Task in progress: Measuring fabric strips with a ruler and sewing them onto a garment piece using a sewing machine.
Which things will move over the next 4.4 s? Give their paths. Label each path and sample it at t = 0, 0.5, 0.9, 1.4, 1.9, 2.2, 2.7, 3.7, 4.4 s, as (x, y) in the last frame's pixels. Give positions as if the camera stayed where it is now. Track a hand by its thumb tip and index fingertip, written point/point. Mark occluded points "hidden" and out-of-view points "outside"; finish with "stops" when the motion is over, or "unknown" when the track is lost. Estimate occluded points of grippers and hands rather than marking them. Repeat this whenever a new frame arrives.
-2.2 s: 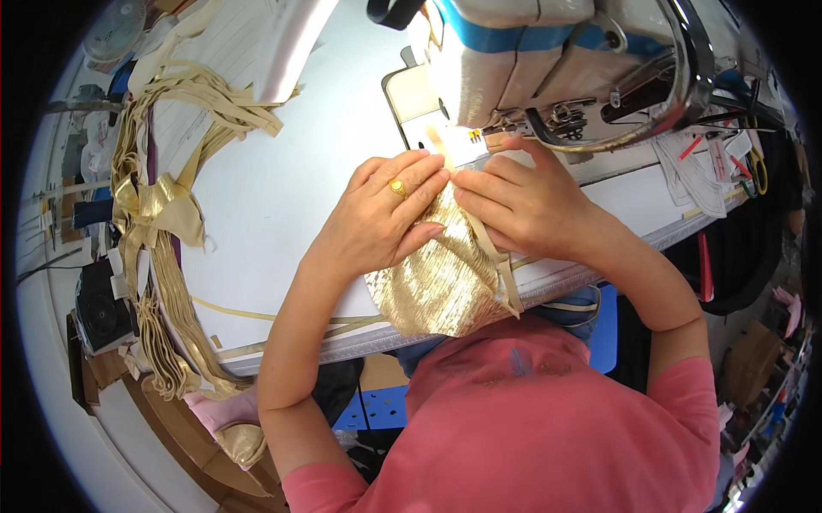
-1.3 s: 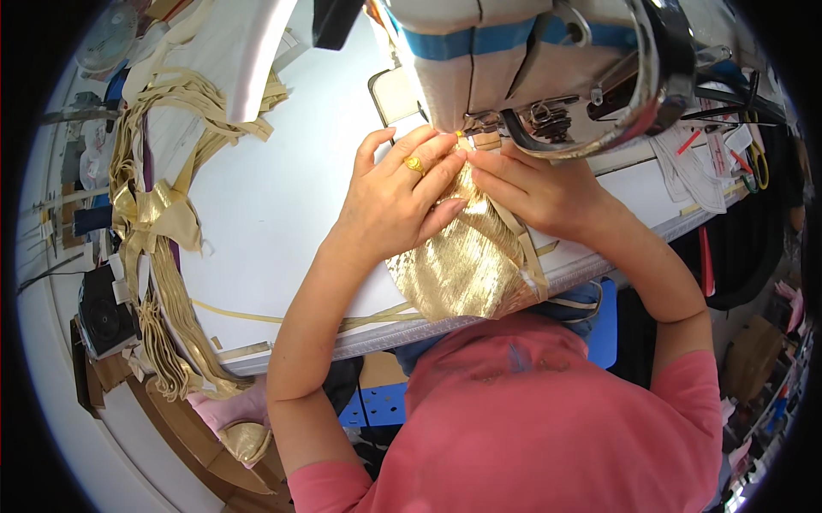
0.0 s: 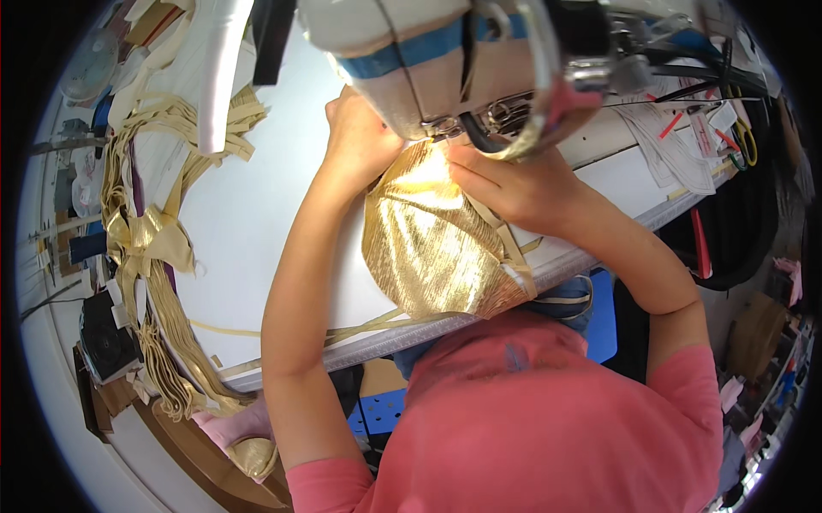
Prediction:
shiny gold garment piece: (441, 246) (451, 251) (451, 250) (450, 250) (453, 247) (448, 245) (443, 240) (437, 238) (426, 224)
beige elastic strip: (488, 215) (492, 218) (488, 212) (489, 210) (492, 209) (491, 209) (493, 182) (478, 218) (490, 192)
left hand: (416, 122)/(414, 110) (433, 199)/(436, 163) (435, 197)/(437, 164) (437, 195)/(436, 160) (430, 193)/(441, 160) (424, 193)/(439, 160) (425, 195)/(443, 168) (420, 203)/(445, 174) (436, 211)/(445, 188)
right hand: (477, 181)/(467, 175) (474, 183)/(462, 174) (482, 182)/(462, 165) (486, 180)/(464, 162) (483, 183)/(458, 161) (482, 179)/(455, 159) (486, 169)/(463, 152) (487, 204)/(476, 202) (488, 184)/(476, 177)

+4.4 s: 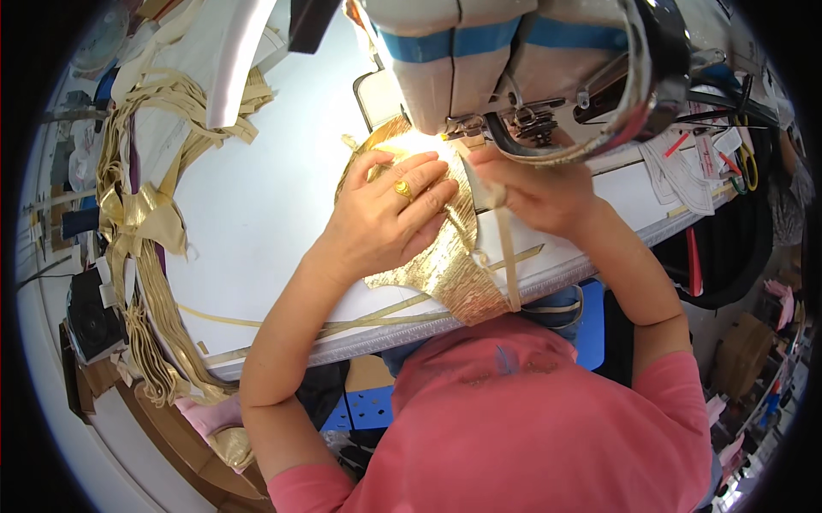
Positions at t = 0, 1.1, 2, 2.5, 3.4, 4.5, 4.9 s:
shiny gold garment piece: (426, 223) (425, 220) (414, 207) (414, 207) (412, 204) (409, 191) (411, 193)
beige elastic strip: (495, 195) (478, 222) (470, 228) (467, 230) (467, 231) (467, 216) (458, 219)
left hand: (437, 211)/(448, 188) (432, 206)/(454, 179) (431, 221)/(451, 192) (426, 221)/(450, 189) (423, 222)/(454, 183) (430, 211)/(453, 191) (421, 210)/(451, 190)
right hand: (492, 186)/(481, 179) (488, 212)/(477, 206) (487, 216)/(471, 212) (487, 219)/(475, 214) (485, 219)/(472, 213) (488, 199)/(472, 194) (487, 208)/(469, 204)

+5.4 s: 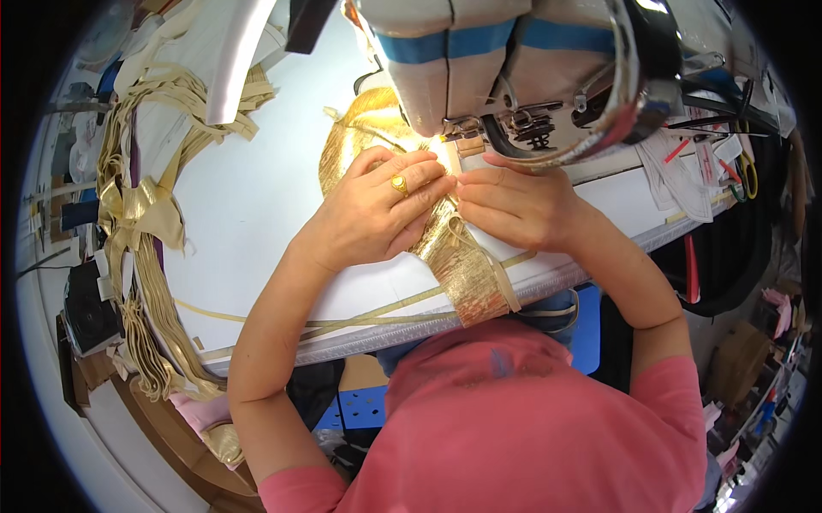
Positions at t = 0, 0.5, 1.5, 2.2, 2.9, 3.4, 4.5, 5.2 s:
shiny gold garment piece: (407, 192) (402, 186) (409, 182) (410, 181) (403, 177) (404, 180) (407, 182) (406, 173)
beige elastic strip: (455, 219) (458, 198) (505, 208) (470, 189) (486, 176) (455, 202) (479, 177) (453, 186)
left hand: (421, 210)/(449, 180) (429, 201)/(446, 171) (425, 218)/(452, 176) (427, 217)/(451, 177) (412, 215)/(441, 178) (417, 216)/(451, 175) (427, 213)/(446, 170) (428, 207)/(443, 160)
right hand: (481, 208)/(468, 206) (481, 190)/(469, 183) (488, 229)/(475, 206) (494, 176)/(472, 162) (495, 173)/(485, 164) (470, 195)/(465, 186) (489, 174)/(479, 165) (480, 182)/(466, 168)

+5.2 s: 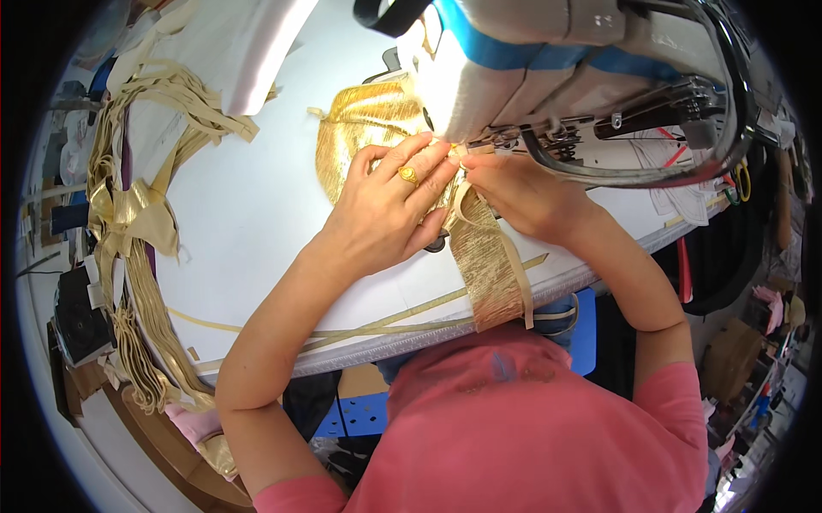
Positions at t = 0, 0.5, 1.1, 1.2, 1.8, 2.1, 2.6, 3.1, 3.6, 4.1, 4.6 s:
left hand: (435, 213)/(453, 165) (441, 209)/(454, 163) (445, 197)/(462, 175) (440, 198)/(454, 178) (438, 200)/(449, 167) (439, 200)/(451, 167) (436, 203)/(447, 171) (440, 205)/(452, 168) (443, 196)/(450, 157) stops
right hand: (487, 189)/(475, 175) (485, 206)/(471, 191) (476, 197)/(471, 177) (484, 189)/(484, 162) (492, 167)/(486, 154) (487, 183)/(481, 171) (482, 197)/(468, 182) (482, 189)/(484, 186) (477, 179)/(468, 162) (504, 185)/(502, 156) (496, 150)/(505, 132)

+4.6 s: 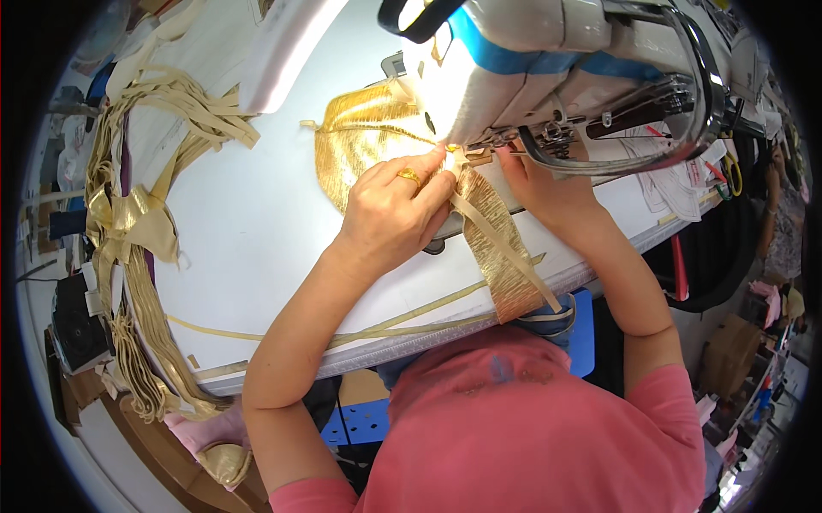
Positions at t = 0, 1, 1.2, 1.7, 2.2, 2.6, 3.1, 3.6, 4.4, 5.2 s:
beige elastic strip: (462, 205) (474, 194) (485, 184) (471, 200) (468, 206) (467, 215) (472, 204) (458, 206) (440, 218) (445, 212)
left hand: (443, 194)/(448, 177) (449, 210)/(452, 193) (450, 210)/(453, 190) (455, 198)/(458, 177) (451, 204)/(452, 177) (456, 205)/(457, 177) (457, 204)/(458, 177) (444, 207)/(454, 166) (426, 210)/(442, 168) unknown
right hand: (492, 154)/(501, 136) (488, 183)/(480, 170) (495, 173)/(492, 157) (490, 179)/(474, 169) (491, 182)/(481, 166) (489, 179)/(480, 170) (486, 181)/(474, 172) (485, 194)/(468, 175) (493, 199)/(468, 170) (494, 200)/(466, 168)

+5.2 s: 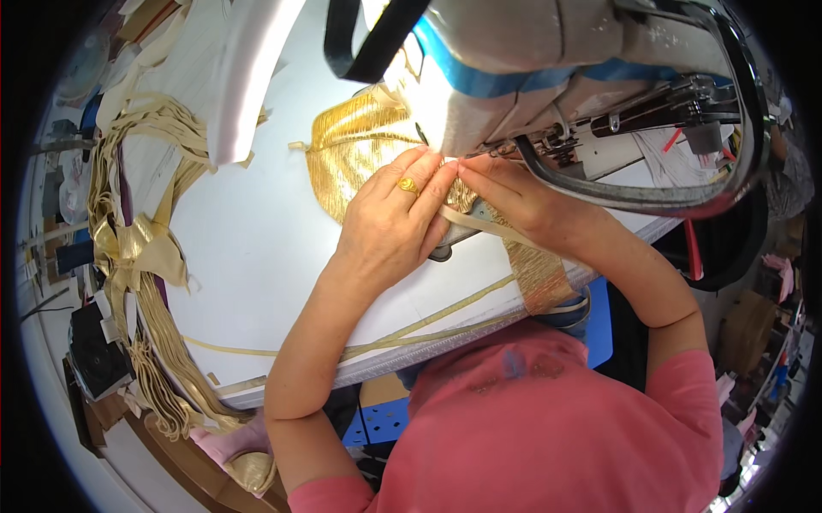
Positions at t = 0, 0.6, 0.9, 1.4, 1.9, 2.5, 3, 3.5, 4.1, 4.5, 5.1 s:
beige elastic strip: (450, 214) (447, 211) (448, 206) (446, 209) (448, 208) (445, 209) (444, 212) (441, 203) (432, 226) (429, 234) (432, 242)
right hand: (499, 197)/(467, 167) (495, 185)/(469, 167) (496, 181)/(463, 159) (491, 176)/(466, 166) (491, 176)/(464, 165) (492, 168)/(472, 159) (493, 163)/(473, 155) (489, 180)/(471, 157) (463, 243)/(446, 196) (461, 151)/(470, 130) (464, 135)/(462, 120)

